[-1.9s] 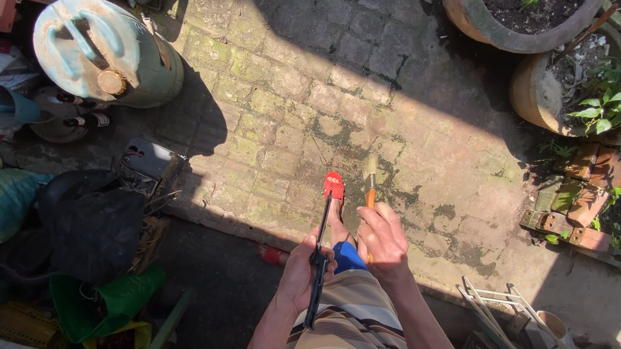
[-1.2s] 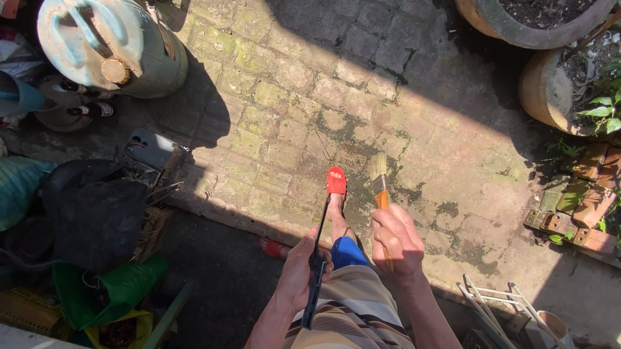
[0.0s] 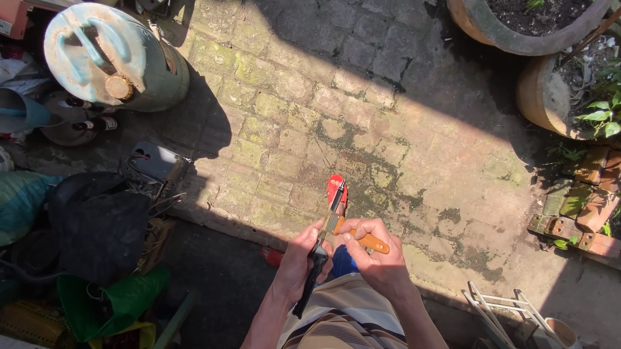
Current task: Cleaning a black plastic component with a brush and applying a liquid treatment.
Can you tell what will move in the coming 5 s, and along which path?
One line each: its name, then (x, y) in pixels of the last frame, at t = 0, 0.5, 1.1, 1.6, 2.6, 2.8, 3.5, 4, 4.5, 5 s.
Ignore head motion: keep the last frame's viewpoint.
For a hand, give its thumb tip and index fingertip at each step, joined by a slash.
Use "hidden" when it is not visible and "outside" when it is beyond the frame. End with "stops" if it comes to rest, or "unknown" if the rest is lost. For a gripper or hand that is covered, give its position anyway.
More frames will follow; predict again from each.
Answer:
black plastic toothed slide bar: (319, 250) (317, 240) (323, 216) (334, 213) (335, 218) (336, 219) (332, 221) (324, 213) (321, 210) (328, 216)
paintbrush with orange wooden handle: (349, 231) (389, 230) (388, 238) (369, 250) (409, 199) (409, 200) (410, 200) (412, 198) (346, 238) (351, 227)
left hand: (317, 228)/(330, 216) (311, 219)/(324, 219) (316, 201)/(331, 211) (321, 207)/(342, 193) (300, 225)/(300, 211) (302, 227)/(302, 213) (296, 228)/(296, 216) (303, 232)/(296, 219) (318, 246)/(308, 226) (327, 254)/(320, 237)
right hand: (347, 238)/(357, 238) (387, 240)/(400, 246) (387, 250)/(395, 253) (352, 250)/(355, 236) (383, 220)/(389, 209) (384, 221)/(388, 208) (384, 222)/(388, 210) (399, 215)/(400, 205) (338, 251)/(336, 242) (345, 249)/(339, 229)

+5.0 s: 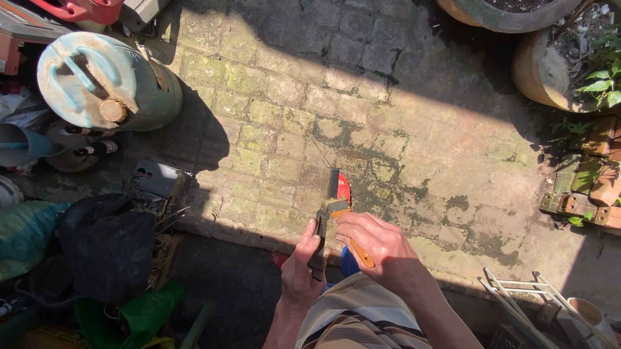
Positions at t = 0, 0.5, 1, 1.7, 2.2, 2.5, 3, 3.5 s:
black plastic toothed slide bar: (325, 218) (321, 209) (327, 193) (335, 173) (348, 176) (352, 180) (358, 180) (354, 184)
paintbrush with orange wooden handle: (347, 227) (360, 229) (357, 218) (398, 197) (383, 207) (388, 209) (378, 226) (372, 216)
left hand: (327, 256)/(319, 239) (325, 243)/(313, 230) (324, 226)/(320, 212) (332, 205)/(318, 189) (337, 209)/(322, 190) (340, 220)/(328, 196) (361, 233)/(348, 204) (350, 233)/(349, 211)
right hand: (344, 249)/(336, 230) (356, 237)/(353, 231) (344, 226)/(344, 218) (392, 212)/(404, 195) (377, 213)/(386, 206) (378, 220)/(392, 210) (363, 226)/(375, 221) (360, 223)/(370, 216)

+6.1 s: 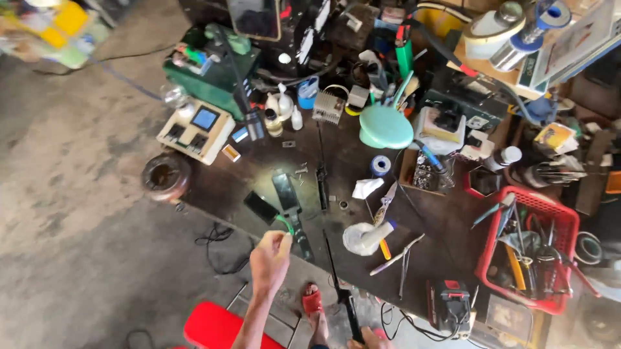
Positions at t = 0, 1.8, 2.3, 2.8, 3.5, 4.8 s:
black plastic toothed slide bar: (343, 291) (309, 162) (301, 152) hidden hidden hidden
black plastic toothed slide bar: (321, 173) hidden hidden (374, 346) outside outside
paintbrush with orange wooden handle: hidden (262, 187) (249, 179) outside outside outside
right hand: (351, 340)/(360, 348) (277, 155)/(274, 163) (259, 148)/(247, 157) outside outside outside

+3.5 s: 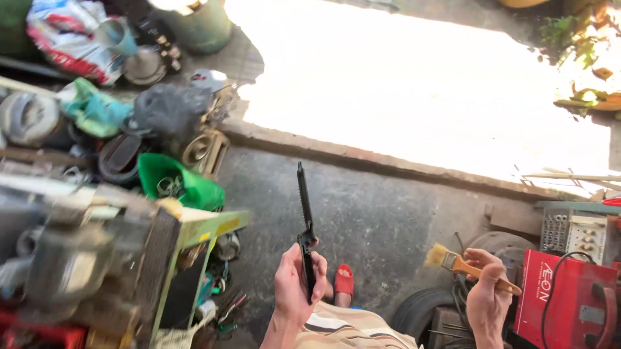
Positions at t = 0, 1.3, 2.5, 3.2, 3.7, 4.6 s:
black plastic toothed slide bar: (307, 238) outside outside outside outside outside
paintbrush with orange wooden handle: (472, 270) outside outside outside outside outside
left hand: (296, 245)/(321, 247) outside outside outside outside outside
right hand: (500, 262)/(468, 254) outside outside outside outside outside

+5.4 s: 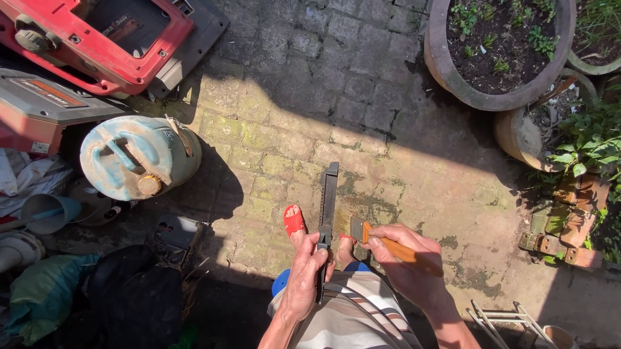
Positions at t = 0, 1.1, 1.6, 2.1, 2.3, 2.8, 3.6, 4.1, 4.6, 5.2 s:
black plastic toothed slide bar: (325, 231) (328, 237) (321, 247) (327, 273) (322, 270) (318, 276) (316, 278) (321, 268) (323, 260) (322, 262)
paintbrush with orange wooden handle: (380, 241) (366, 237) (410, 218) (393, 246) (390, 246) (388, 249) (394, 262) (377, 255) (353, 258) (389, 242)
left hand: (324, 250)/(331, 246) (321, 268)/(330, 264) (314, 272)/(325, 266) (312, 290)/(318, 307) (309, 299)/(312, 273) (305, 305)/(309, 279) (294, 296)/(312, 279) (309, 293)/(317, 269) (316, 292)/(315, 263) (313, 289)/(317, 265)
right hand: (374, 241)/(373, 236) (356, 230)/(354, 230) (410, 223)/(416, 219) (376, 230)/(375, 206) (369, 235)/(367, 211) (365, 239)/(361, 221) (368, 262)/(371, 245) (347, 242)/(361, 268) (320, 259)/(332, 268) (385, 242)/(376, 223)

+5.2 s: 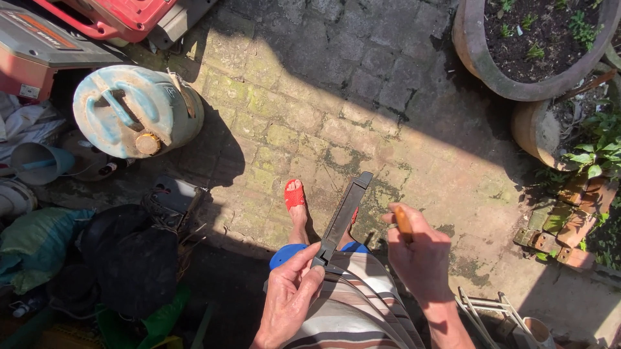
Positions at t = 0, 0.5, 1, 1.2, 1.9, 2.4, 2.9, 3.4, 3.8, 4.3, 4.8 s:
black plastic toothed slide bar: (330, 242) (332, 241) (334, 236) (336, 232) (334, 229) (328, 230) (331, 228) (328, 233) (329, 229) (317, 235) (320, 239)
paintbrush with orange wooden handle: (404, 229) (450, 258) (377, 227) (381, 224) (360, 228) (376, 227) (388, 212) (358, 216) (354, 217) (433, 251) (440, 270)
left hand: (320, 269)/(324, 245) (316, 263)/(323, 242) (326, 259)/(325, 236) (328, 257)/(326, 234) (322, 254)/(324, 234) (318, 253)/(319, 232) (322, 252)/(321, 230) (324, 253)/(322, 231) (320, 252)/(317, 229) (300, 248)/(320, 236) (304, 254)/(327, 244)
right hand: (399, 228)/(392, 208) (474, 246)/(425, 244) (345, 229)/(366, 219) (346, 233)/(349, 219) (354, 246)/(346, 232) (357, 245)/(360, 235) (356, 224)/(359, 213) (338, 231)/(338, 220) (344, 226)/(338, 218) (394, 246)/(398, 232) (390, 251)/(396, 238)

